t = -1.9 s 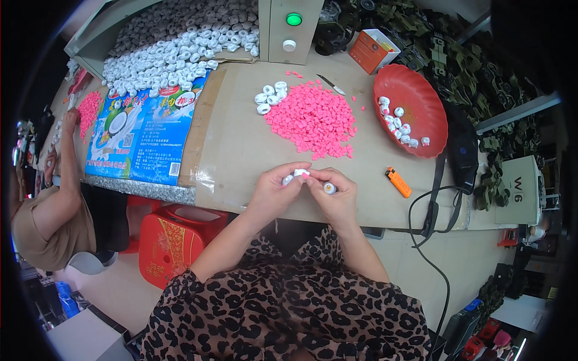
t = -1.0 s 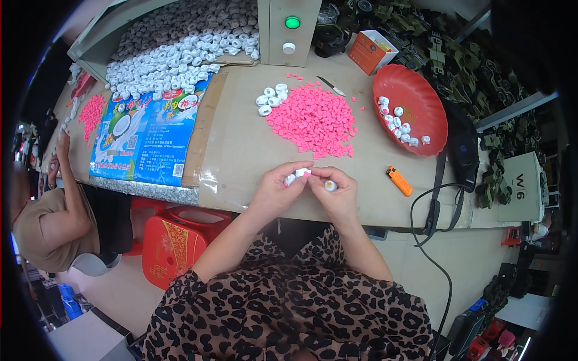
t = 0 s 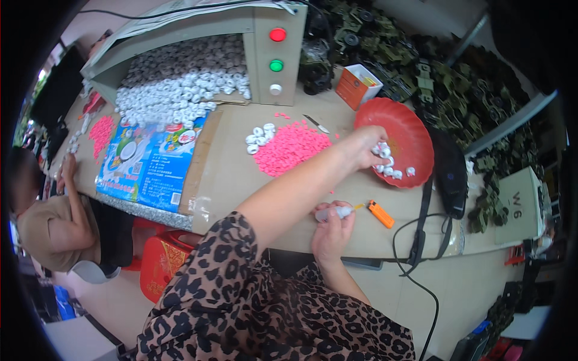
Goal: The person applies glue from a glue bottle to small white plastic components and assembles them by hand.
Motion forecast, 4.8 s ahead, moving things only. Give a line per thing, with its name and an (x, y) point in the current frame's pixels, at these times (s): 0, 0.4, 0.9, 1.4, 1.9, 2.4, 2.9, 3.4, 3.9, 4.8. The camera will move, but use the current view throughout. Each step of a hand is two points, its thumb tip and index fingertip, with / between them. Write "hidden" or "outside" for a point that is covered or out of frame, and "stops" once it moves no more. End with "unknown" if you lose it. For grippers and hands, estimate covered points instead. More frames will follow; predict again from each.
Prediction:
small glue bottle with orange nozzle: (335, 213) (332, 206) (327, 199) (342, 195) (321, 209) stops
white plastic component: (253, 149) (256, 160) (260, 175) (264, 190) (276, 201) stops
left hand: (388, 137)/(389, 139) (279, 138)/(271, 132) (262, 144)/(247, 144) (273, 194)/(272, 183) (285, 208)/(280, 194) stops
right hand: (331, 213)/(337, 205) (336, 209)/(340, 197) (323, 203)/(334, 198) (345, 202)/(348, 193) (321, 213)/(328, 204) (315, 216)/(324, 207) stops

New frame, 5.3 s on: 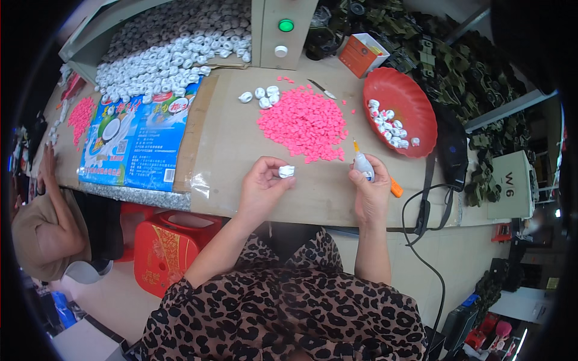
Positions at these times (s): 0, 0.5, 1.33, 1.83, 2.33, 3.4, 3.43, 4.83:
small glue bottle with orange nozzle: (363, 166) (358, 165) (325, 180) (323, 181) (320, 181) (332, 173) (332, 173) (329, 178)
white plastic component: (286, 171) (287, 173) (293, 175) (292, 176) (288, 174) hidden hidden (272, 179)
white plastic component: (246, 97) (246, 97) (246, 97) (246, 97) (246, 97) (255, 115) (259, 124) (284, 168)
small pink plastic piece: hidden (342, 159) (297, 179) (294, 179) (292, 176) hidden hidden hidden
left hand: (294, 180)/(287, 167) (294, 182)/(288, 168) (292, 181)/(299, 167) (291, 184)/(298, 171) (290, 180)/(297, 166) (258, 120)/(255, 113) (262, 128)/(261, 120) (292, 175)/(286, 162)
right hand: (355, 171)/(367, 156) (349, 164)/(352, 161) (303, 181)/(307, 173) (299, 180)/(303, 174) (299, 178)/(297, 173) (333, 176)/(333, 164) (334, 177)/(334, 164) (328, 181)/(333, 172)

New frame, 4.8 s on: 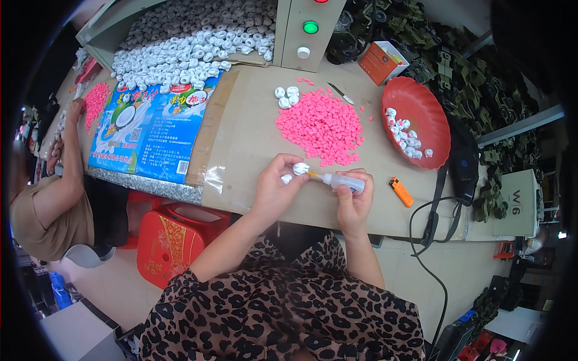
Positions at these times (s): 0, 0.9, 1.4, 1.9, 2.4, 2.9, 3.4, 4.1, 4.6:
small glue bottle with orange nozzle: (344, 182) (344, 184) (344, 184) (365, 176) (372, 168) (361, 169) (362, 182) (342, 184) (336, 184)
white plastic component: (301, 169) (299, 168) (299, 168) (300, 168) (298, 166) (304, 167) (308, 173) (310, 180) (305, 175)
small pink plastic piece: hidden hidden hidden hidden hidden hidden (334, 173) (314, 184) (307, 178)
left hand: (307, 176)/(302, 164) (307, 175)/(300, 164) (306, 175)/(300, 164) (307, 177)/(301, 163) (307, 176)/(304, 162) (310, 177)/(310, 161) (309, 183)/(312, 167) (310, 188)/(316, 175) (307, 183)/(314, 170)
right hand: (343, 186)/(348, 177) (339, 188)/(350, 177) (341, 187)/(350, 178) (363, 179)/(369, 172) (371, 171)/(375, 158) (357, 168)/(357, 164) (339, 176)/(338, 173) (319, 184)/(323, 179) (313, 180)/(315, 175)

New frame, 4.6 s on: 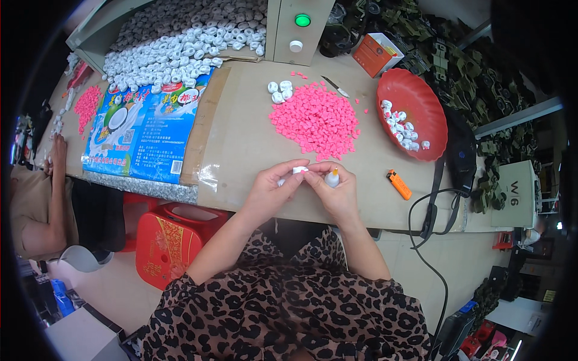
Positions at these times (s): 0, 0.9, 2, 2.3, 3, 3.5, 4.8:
small glue bottle with orange nozzle: (332, 179) (332, 180) (350, 160) (351, 165) (345, 179) stops
white plastic component: (281, 182) (283, 186) (259, 163) (278, 178) stops
white plastic component: (300, 171) (293, 167) (262, 154) (280, 174) stops
white plastic component: (273, 87) (273, 87) (274, 133) (297, 166) stops
left hand: (303, 178)/(309, 165) (294, 166)/(301, 161) (276, 137)/(280, 128) (301, 177)/(303, 162) unknown
right hand: (309, 175)/(311, 170) (310, 181)/(314, 171) (353, 164)/(352, 155) (361, 166)/(360, 157) (343, 184)/(349, 172) (342, 183)/(347, 173) (336, 183)/(348, 174)

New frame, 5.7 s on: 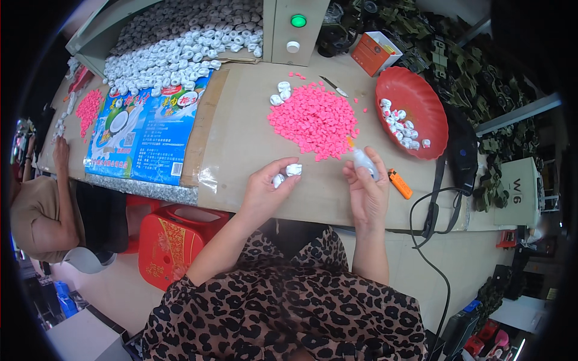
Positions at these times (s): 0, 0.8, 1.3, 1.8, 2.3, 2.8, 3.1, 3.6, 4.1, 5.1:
small glue bottle with orange nozzle: (364, 163) (351, 164) (351, 184) (345, 183) (339, 183) (334, 188) (332, 190) (360, 190) (364, 186) (371, 184)
white plastic component: (276, 183) (288, 180) (291, 186) (292, 191) (289, 189) (289, 190) (289, 189) (288, 187) hidden hidden
white plastic component: (280, 179) (288, 182) (293, 184) (296, 188) (292, 185) (293, 185) (292, 185) (296, 176) hidden hidden
white plastic component: (294, 170) (306, 171) (311, 177) (312, 185) (307, 178) (304, 180) (303, 182) (310, 163) (400, 116) hidden
small pink plastic piece: hidden hidden (322, 183) (317, 188) (310, 182) (309, 183) (307, 185) hidden hidden hidden
left hand: (299, 180)/(299, 163) (309, 180)/(313, 165) (311, 185)/(316, 170) (314, 193)/(321, 181) (310, 185)/(317, 175) (307, 188)/(314, 177) (306, 188)/(315, 178) (302, 159)/(315, 164) (403, 112)/(403, 110) (346, 138)/(356, 140)
right hand: (364, 166)/(367, 153) (343, 163)/(348, 159) (327, 183)/(329, 175) (322, 187)/(327, 180) (317, 182)/(319, 176) (314, 187)/(315, 181) (312, 189)/(312, 185) (353, 182)/(351, 168) (363, 194)/(368, 175) (371, 189)/(373, 173)

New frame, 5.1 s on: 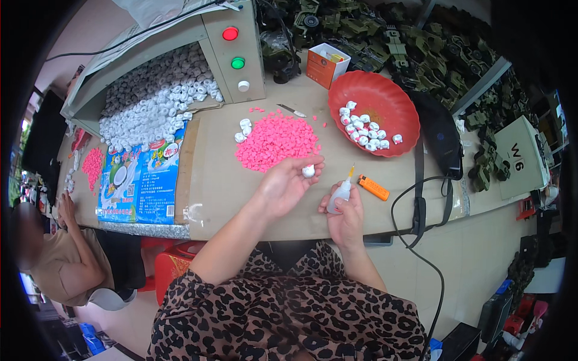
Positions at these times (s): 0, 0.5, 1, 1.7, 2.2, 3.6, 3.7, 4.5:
small glue bottle with orange nozzle: (340, 195) (336, 198) (341, 196) (337, 189) (313, 180) (305, 191) stops
white plastic component: (240, 137) (240, 137) (240, 137) (237, 135) (260, 190) (265, 194) stops
left hand: (305, 157)/(318, 157) (308, 200)/(300, 163) (357, 134)/(360, 106) (246, 137)/(237, 130) (269, 199)/(264, 185) stops
right hand: (340, 200)/(341, 183) (335, 202)/(337, 187) (343, 203)/(346, 185) (343, 193)/(345, 179) (319, 181)/(318, 171) (302, 194)/(311, 183) (302, 195)/(311, 183) (298, 198)/(311, 186)

